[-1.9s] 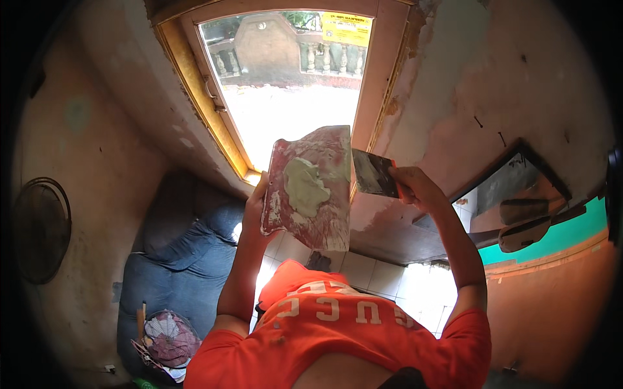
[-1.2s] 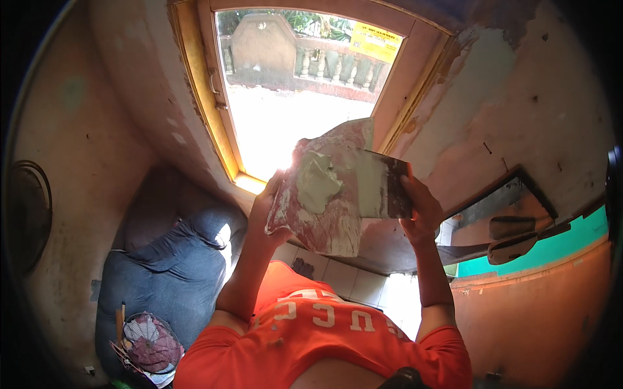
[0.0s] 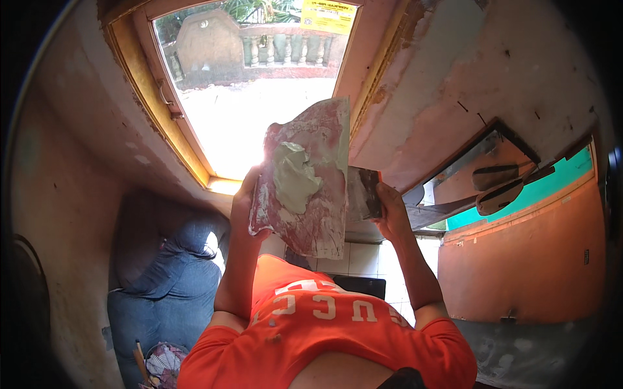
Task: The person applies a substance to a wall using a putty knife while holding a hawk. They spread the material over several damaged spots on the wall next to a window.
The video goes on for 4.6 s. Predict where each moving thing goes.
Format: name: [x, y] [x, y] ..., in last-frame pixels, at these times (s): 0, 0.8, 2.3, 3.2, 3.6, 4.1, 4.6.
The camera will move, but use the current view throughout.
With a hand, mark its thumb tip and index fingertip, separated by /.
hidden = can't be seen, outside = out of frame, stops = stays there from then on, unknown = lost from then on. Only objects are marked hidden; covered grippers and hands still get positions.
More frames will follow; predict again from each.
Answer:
red plaster board (hawk): [305, 179] [347, 190] [321, 185] [287, 186] [302, 203] [307, 211] [306, 207]
putty knife with orange grip: [364, 194] [398, 163] [400, 165] [381, 170] [389, 164] [373, 173] [349, 207]
left hand: [252, 170]/[270, 162] [292, 181]/[317, 171] [262, 177]/[289, 168] [244, 169]/[266, 160] [259, 174]/[282, 175] [275, 173]/[295, 177] [282, 187]/[299, 186]
right hand: [383, 184]/[368, 187] [402, 150]/[391, 165] [384, 167]/[385, 182] [405, 159]/[399, 160] [407, 147]/[396, 138] [386, 152]/[377, 146] [358, 189]/[351, 182]

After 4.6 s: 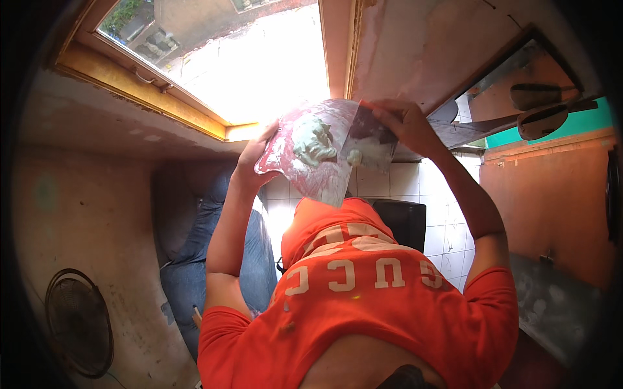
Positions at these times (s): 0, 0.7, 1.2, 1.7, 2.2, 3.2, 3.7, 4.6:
red plaster board (hawk): [311, 148] [319, 154] [322, 157] [315, 149] [318, 122] [325, 149] [313, 127] [314, 139]
putty knife with orange grip: [370, 137] [346, 122] [348, 96] [334, 123] [354, 101] [358, 99] [363, 116] [350, 120]
left hand: [278, 131]/[300, 124] [289, 126]/[309, 120] [292, 119]/[308, 123] [283, 119]/[307, 116] [284, 121]/[308, 113] [288, 126]/[311, 123] [273, 143]/[298, 132] [283, 135]/[309, 132]
right hand: [377, 114]/[367, 106] [364, 100]/[350, 90] [357, 73]/[347, 66] [349, 125]/[338, 115] [377, 88]/[376, 78] [373, 74]/[365, 68] [383, 101]/[380, 96] [367, 108]/[359, 100]

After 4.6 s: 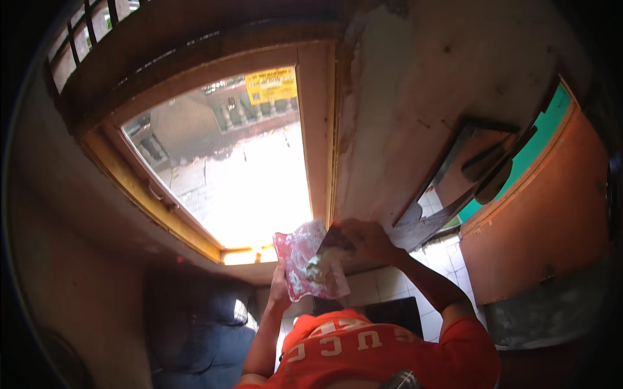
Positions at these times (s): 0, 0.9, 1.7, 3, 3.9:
red plaster board (hawk): [309, 262] [315, 258] [314, 265] [319, 278] [315, 283]
putty knife with orange grip: [336, 243] [347, 224] [346, 244] [335, 266] [331, 267]
left hand: [283, 260]/[303, 256] [283, 253]/[303, 251] [284, 256]/[301, 255] [294, 259]/[310, 258] [297, 269]/[309, 266]
right hand: [347, 232]/[340, 227] [357, 204]/[350, 206] [349, 226]/[341, 226] [347, 252]/[337, 249] [325, 249]/[319, 251]

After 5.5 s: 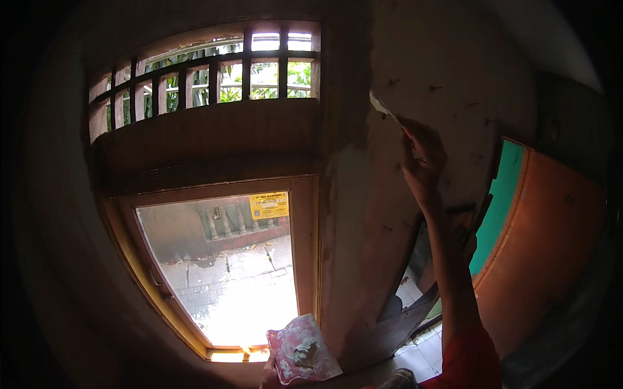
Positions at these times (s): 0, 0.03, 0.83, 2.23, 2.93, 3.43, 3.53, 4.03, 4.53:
putty knife with orange grip: [389, 114] [388, 115] [365, 131] [361, 154] [360, 171] [360, 128] [361, 124] [356, 153] [357, 175]
left hand: [284, 338]/[301, 334] [284, 339]/[301, 336] [275, 346]/[292, 343] [269, 348]/[287, 345] [272, 352]/[289, 348] unknown
right hand: [405, 135]/[404, 122] [403, 135]/[400, 123] [376, 155]/[362, 137] [367, 186]/[353, 158] [366, 200]/[353, 180] [373, 147]/[364, 136] [371, 144]/[360, 132] [361, 175]/[350, 161] [363, 201]/[350, 183]

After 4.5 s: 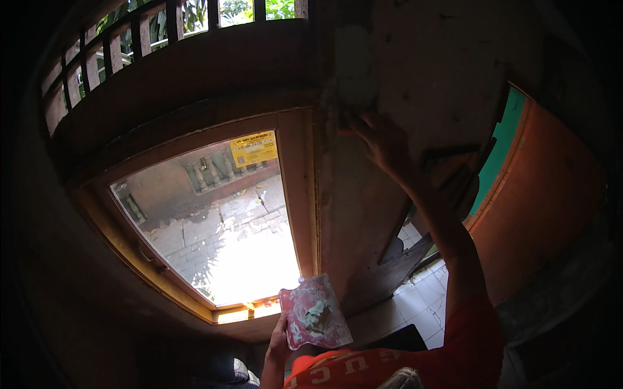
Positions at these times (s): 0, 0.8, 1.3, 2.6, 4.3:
red plaster board (hawk): [314, 313] [315, 301] [314, 288] [315, 304] [294, 319]
putty knife with orange grip: [357, 106] [355, 220] [360, 265] [355, 233] [337, 314]
left hand: [284, 312]/[302, 305] [283, 300]/[301, 295] [273, 284]/[294, 276] [273, 290]/[285, 288] [265, 307]/[284, 306]
right hand: [365, 136]/[349, 116] [382, 232]/[380, 223] [370, 266]/[370, 261] [362, 221]/[350, 206] [341, 303]/[327, 298]

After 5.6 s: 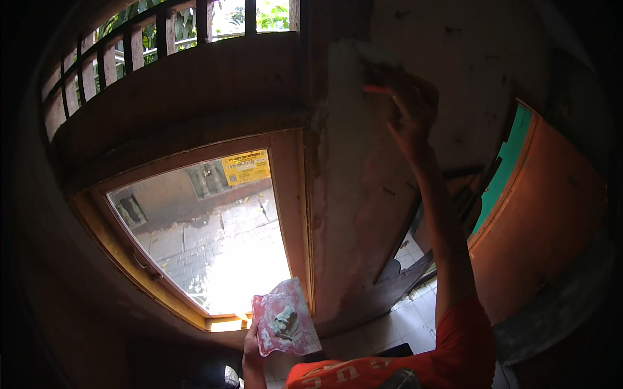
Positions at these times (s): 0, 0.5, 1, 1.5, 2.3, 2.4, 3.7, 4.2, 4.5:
red plaster board (hawk): hidden hidden [291, 323] [293, 323] [296, 302] [294, 300] [276, 314] [275, 324] [276, 330]
putty knife with orange grip: [378, 68] [373, 82] [369, 100] [367, 120] [357, 236] [345, 254] [339, 270] [317, 297] [315, 319]
right hand: [393, 98]/[383, 77] [381, 120]/[370, 92] [376, 136]/[365, 111] [369, 156]/[362, 132] [382, 239]/[380, 227] [367, 261]/[365, 254] [354, 257]/[342, 245] [324, 287]/[311, 277] [318, 309]/[304, 302]

